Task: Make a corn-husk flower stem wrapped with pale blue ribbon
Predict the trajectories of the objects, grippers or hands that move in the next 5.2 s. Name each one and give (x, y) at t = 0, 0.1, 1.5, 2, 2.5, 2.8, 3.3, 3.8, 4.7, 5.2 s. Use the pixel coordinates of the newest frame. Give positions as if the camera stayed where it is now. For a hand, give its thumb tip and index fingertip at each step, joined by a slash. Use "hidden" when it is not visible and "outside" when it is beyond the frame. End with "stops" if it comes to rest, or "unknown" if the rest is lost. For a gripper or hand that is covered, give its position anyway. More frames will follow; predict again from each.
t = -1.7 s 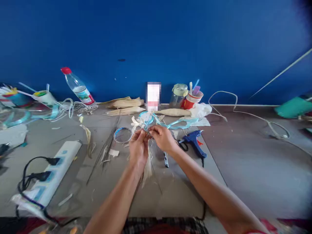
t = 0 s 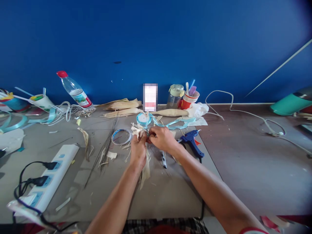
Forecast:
corn-husk flower on a wire stem: (144, 136) (144, 136) (143, 134) (143, 134) (148, 133) (151, 133) (154, 138) (150, 132) (146, 133) (146, 133)
left hand: (148, 133)/(146, 135) (148, 133)/(145, 136) (146, 131)/(145, 134) (148, 132)/(145, 134) (151, 133)/(150, 134) (155, 134)/(155, 135) (158, 142)/(158, 143) (154, 135)/(153, 136) (150, 132)/(147, 134) (148, 131)/(147, 136)
right hand: (153, 136)/(150, 138) (152, 136)/(150, 138) (146, 134)/(148, 136) (145, 133)/(147, 133) (150, 131)/(150, 130) (152, 134)/(153, 133) (154, 139)/(157, 138) (153, 131)/(153, 131) (150, 126)/(152, 127) (148, 128)/(153, 130)

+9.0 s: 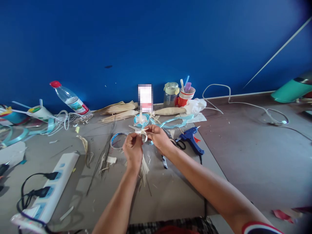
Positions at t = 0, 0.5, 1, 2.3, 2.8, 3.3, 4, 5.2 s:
right hand: (143, 134)/(145, 131) (143, 132)/(146, 133) (145, 133)/(145, 131) (143, 134)/(145, 132) (146, 128)/(147, 134) (145, 129)/(152, 138) (145, 133)/(148, 139) (144, 131)/(145, 132)

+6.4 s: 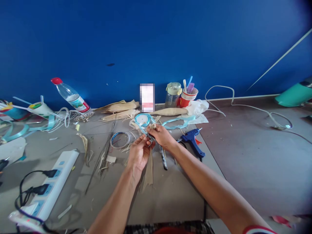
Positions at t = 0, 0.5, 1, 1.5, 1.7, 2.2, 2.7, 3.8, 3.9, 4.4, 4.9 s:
left hand: (148, 137)/(146, 136) (149, 136)/(144, 139) (147, 136)/(142, 139) (147, 137)/(142, 139) (147, 137)/(143, 140) (146, 136)/(141, 139) (146, 136)/(142, 138) (144, 136)/(140, 139) (144, 136)/(140, 138) (146, 136)/(141, 139) (148, 136)/(144, 140)
right hand: (146, 128)/(149, 132) (146, 129)/(151, 134) (148, 132)/(149, 123) (179, 138)/(176, 138) (150, 139)/(149, 137) (146, 134)/(149, 136) (148, 131)/(156, 138) (152, 138)/(152, 138) (154, 138)/(154, 138) (150, 141)/(153, 143) (146, 134)/(146, 134)

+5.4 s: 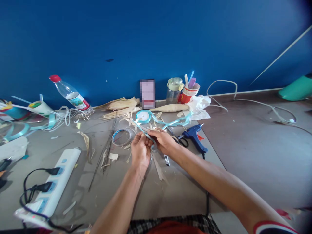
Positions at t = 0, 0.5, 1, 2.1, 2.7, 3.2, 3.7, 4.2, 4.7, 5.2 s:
blue hot glue gun: (194, 135) (194, 135) (194, 135) (192, 135) (194, 135) (184, 135) (168, 134) (164, 142) stops
right hand: (147, 132)/(151, 135) (147, 130)/(150, 135) (146, 131)/(148, 131) (191, 136)/(192, 128) (196, 146)/(197, 135) unknown

